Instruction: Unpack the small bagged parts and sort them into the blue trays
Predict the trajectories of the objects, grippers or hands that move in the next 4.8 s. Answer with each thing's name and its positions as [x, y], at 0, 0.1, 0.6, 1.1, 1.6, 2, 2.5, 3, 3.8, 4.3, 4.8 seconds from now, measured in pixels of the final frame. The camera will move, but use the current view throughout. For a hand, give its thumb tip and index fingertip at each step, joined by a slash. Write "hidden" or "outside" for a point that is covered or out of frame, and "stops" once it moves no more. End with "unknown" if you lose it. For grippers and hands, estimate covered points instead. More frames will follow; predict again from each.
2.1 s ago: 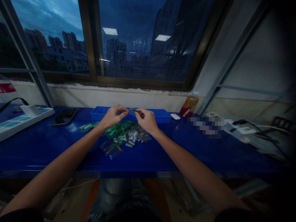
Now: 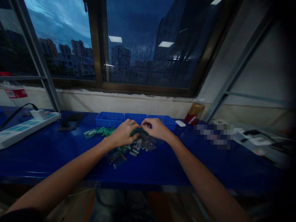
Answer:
small clear bag of metal parts: hidden [138, 128] [136, 126] [135, 129] [136, 130] [136, 130] [136, 133] [158, 116] stops
left hand: [138, 135]/[140, 130] [138, 139]/[140, 134] [135, 123]/[133, 124] [133, 119]/[133, 120] [134, 124]/[133, 127] [131, 121]/[131, 130] [131, 129]/[135, 129] [137, 143]/[140, 140] [138, 137]/[138, 138] [137, 131]/[136, 135] [138, 134]/[139, 132]
right hand: [144, 125]/[142, 127] [141, 127]/[138, 129] [139, 120]/[137, 124] [139, 127]/[136, 125] [139, 128]/[138, 128] [142, 129]/[139, 125] [140, 128]/[137, 130] [160, 118]/[162, 113] [142, 134]/[138, 128] [142, 135]/[138, 129] [143, 131]/[142, 130]

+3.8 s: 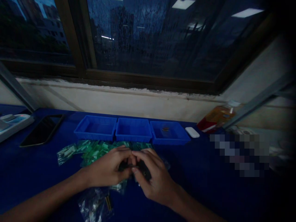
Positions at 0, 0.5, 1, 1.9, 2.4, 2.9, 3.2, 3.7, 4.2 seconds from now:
small clear bag of metal parts: [132, 165] [135, 164] [135, 163] [156, 142] [166, 132] stops
small green bag of parts: hidden hidden hidden hidden hidden [105, 129] [112, 131] [125, 133] [125, 133]
left hand: [132, 169]/[133, 168] [132, 159]/[130, 162] [132, 165]/[135, 160] [128, 147]/[127, 147] [112, 152]/[113, 147] [100, 124]/[105, 120] [107, 132]/[113, 130] [112, 138]/[122, 135] [119, 142]/[124, 139]
right hand: [138, 167]/[132, 156] [139, 170]/[133, 161] [141, 161]/[140, 161] [140, 128]/[143, 129] [129, 130]/[130, 129] [123, 129]/[122, 128] [132, 129]/[123, 131] [127, 135]/[128, 131] [129, 134]/[129, 129]

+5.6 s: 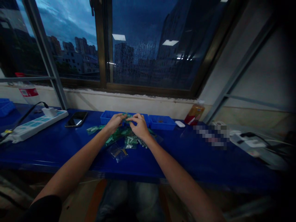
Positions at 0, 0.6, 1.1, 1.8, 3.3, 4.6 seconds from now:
small green bag of parts: [126, 117] [131, 115] [137, 117] [130, 119] [128, 120] [133, 117]
right hand: [130, 121]/[127, 121] [136, 117]/[133, 116] [138, 113]/[134, 118] [135, 122]/[130, 117] [135, 122]/[129, 118] [136, 116]/[132, 121]

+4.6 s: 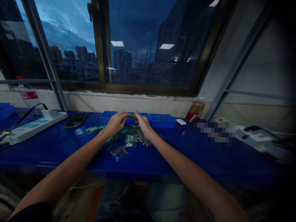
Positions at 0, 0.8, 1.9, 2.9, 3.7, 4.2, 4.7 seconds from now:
small green bag of parts: hidden hidden hidden [127, 115] [132, 119] [131, 114] [133, 120]
left hand: [127, 118]/[132, 115] [129, 119]/[131, 117] [114, 115]/[117, 112] [125, 113]/[126, 117] [129, 118]/[129, 117] [127, 112]/[128, 120] [131, 123]/[133, 120]

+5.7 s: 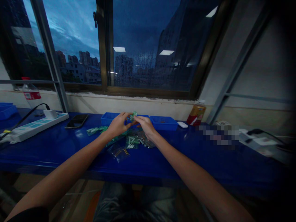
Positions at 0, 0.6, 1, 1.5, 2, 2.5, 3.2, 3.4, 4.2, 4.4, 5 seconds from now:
small green bag of parts: [133, 117] [128, 118] [135, 117] [130, 116] [117, 109] hidden hidden hidden hidden hidden hidden
small green bag of parts: hidden hidden hidden hidden hidden [128, 127] [136, 118] [136, 120] [135, 115] [134, 118] [129, 115]
left hand: [133, 123]/[134, 115] [127, 113]/[127, 115] [134, 121]/[136, 121] [127, 115]/[128, 114] [115, 110]/[118, 107] [126, 118]/[127, 118] [128, 122]/[134, 121] [130, 125]/[138, 118] [131, 120]/[132, 118] [131, 122]/[134, 118] [126, 113]/[125, 114]
right hand: [135, 117]/[131, 120] [136, 120]/[131, 118] [138, 114]/[135, 120] [134, 119]/[130, 117] [132, 122]/[131, 124] [132, 126]/[129, 125] [138, 114]/[136, 123] [140, 115]/[139, 121] [141, 112]/[135, 117] [139, 114]/[136, 120] [133, 121]/[130, 118]

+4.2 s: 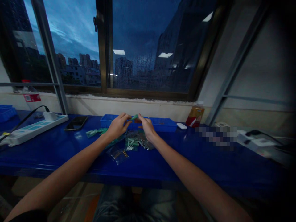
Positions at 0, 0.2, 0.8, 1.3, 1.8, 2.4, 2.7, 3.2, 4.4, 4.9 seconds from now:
small green bag of parts: [135, 117] [133, 120] [129, 116] [135, 118] [130, 116] [129, 119] [127, 119] [134, 122] [129, 120] [113, 115]
left hand: [131, 121]/[132, 120] [130, 123]/[133, 120] [126, 115]/[124, 116] [133, 121]/[135, 125] [127, 118]/[130, 119] [126, 113]/[129, 124] [129, 115]/[128, 119] [134, 127]/[137, 123] [128, 116]/[130, 122] [112, 114]/[112, 109]
right hand: [140, 113]/[135, 119] [138, 116]/[136, 121] [132, 122]/[129, 120] [137, 118]/[135, 122] [131, 123]/[129, 118] [131, 122]/[129, 119] [132, 127]/[127, 116] [137, 117]/[134, 123] [136, 124]/[129, 120] [139, 124]/[135, 123]

